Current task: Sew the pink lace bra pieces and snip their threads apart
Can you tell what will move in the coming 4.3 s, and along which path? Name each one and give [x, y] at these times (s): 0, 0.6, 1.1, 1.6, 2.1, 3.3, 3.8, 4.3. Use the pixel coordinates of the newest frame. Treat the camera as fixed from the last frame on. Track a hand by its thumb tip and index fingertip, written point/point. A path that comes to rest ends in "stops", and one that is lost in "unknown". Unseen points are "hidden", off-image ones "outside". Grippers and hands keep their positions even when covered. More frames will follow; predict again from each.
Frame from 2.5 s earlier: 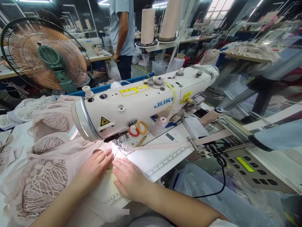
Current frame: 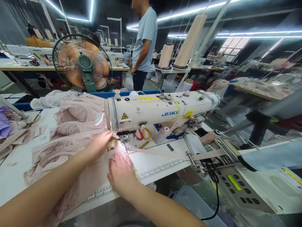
pink lace bra piece: [71, 173] [71, 179] [76, 178] [74, 176] [74, 170] [70, 157] [64, 156] [71, 147]
left hand: [107, 141]/[111, 138] [112, 155]/[117, 151] [113, 154]/[117, 149] [114, 151]/[117, 147] [114, 148]/[116, 144] [114, 148]/[119, 148] [92, 167]/[89, 173] [69, 159]/[74, 149]
right hand: [108, 175]/[109, 160] [110, 180]/[108, 161] [121, 180]/[120, 166] [120, 179]/[121, 163] [119, 178]/[121, 162] [120, 177]/[121, 162] [129, 188]/[124, 180] [132, 195]/[126, 184]

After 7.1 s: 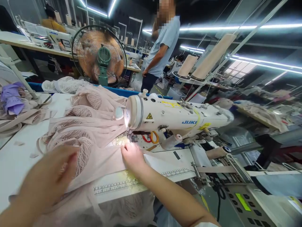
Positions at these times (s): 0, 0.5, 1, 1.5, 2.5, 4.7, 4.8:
pink lace bra piece: [80, 158] [71, 157] [77, 151] [76, 147] [79, 144] [80, 166] [78, 164]
left hand: [74, 156]/[78, 149] [127, 161]/[126, 149] [129, 150]/[129, 143] [129, 147]/[129, 141] [123, 150]/[127, 148] unknown
right hand: [125, 151]/[122, 152] [130, 174]/[126, 163] [132, 178]/[130, 167] [130, 177]/[128, 165] [123, 167]/[125, 156] [109, 206]/[111, 187] [105, 197]/[108, 176]

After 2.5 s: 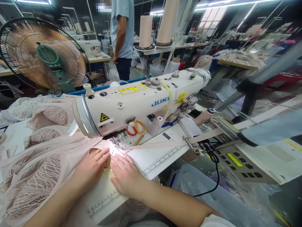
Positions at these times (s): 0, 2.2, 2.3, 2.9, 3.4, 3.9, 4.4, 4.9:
pink lace bra piece: [38, 186] [37, 224] [41, 216] [43, 212] [48, 207] [48, 206] [41, 203] [39, 192]
right hand: [110, 179]/[109, 165] outside/[99, 209] [97, 222]/[95, 197] [102, 195]/[98, 185] [121, 177]/[117, 171] [120, 176]/[116, 165] [115, 178]/[113, 159] [106, 174]/[108, 153]

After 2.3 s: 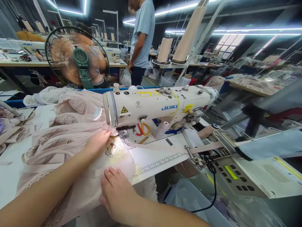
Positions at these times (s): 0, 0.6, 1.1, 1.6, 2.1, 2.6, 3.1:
pink lace bra piece: [66, 173] [68, 171] [71, 169] [71, 168] [67, 164] [65, 157] [63, 153]
left hand: [108, 138]/[110, 136] [110, 151]/[116, 147] [113, 144]/[116, 142] [115, 142]/[116, 139] [116, 160]/[120, 154] [112, 150]/[118, 146] [95, 158]/[96, 160]
right hand: [99, 198]/[100, 177] [105, 177]/[103, 168] [125, 166]/[121, 160] [124, 165]/[121, 156] [119, 166]/[119, 150] [111, 162]/[115, 144] [128, 207]/[122, 197]

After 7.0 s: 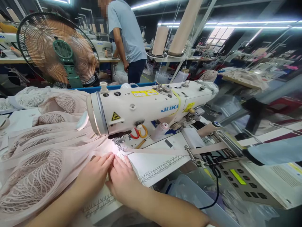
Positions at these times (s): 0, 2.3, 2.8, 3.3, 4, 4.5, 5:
pink lace bra piece: [38, 180] [55, 193] [54, 195] [57, 192] [58, 187] [58, 188] [53, 183]
left hand: [103, 168]/[113, 157] [34, 160]/[33, 164] unknown
right hand: [105, 181]/[106, 163] [151, 147]/[147, 152] [98, 200]/[100, 174] [106, 192]/[99, 170] [118, 178]/[114, 168] [117, 179]/[114, 165] [114, 176]/[112, 157]

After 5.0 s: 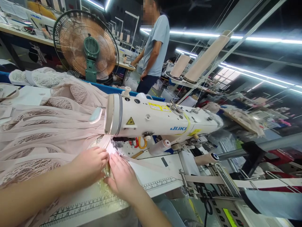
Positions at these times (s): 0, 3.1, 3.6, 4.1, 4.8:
pink lace bra piece: [45, 167] [52, 117] stops
pink lace bra piece: hidden outside [34, 172] [47, 162] [36, 159]
left hand: [105, 166]/[108, 163] [1, 224]/[38, 189] [2, 152]/[20, 147] [42, 158]/[57, 141] [109, 160]/[113, 151]
right hand: [105, 179]/[108, 158] outside/[103, 193] [92, 166]/[100, 165] [106, 158]/[102, 159] [113, 186]/[112, 176]

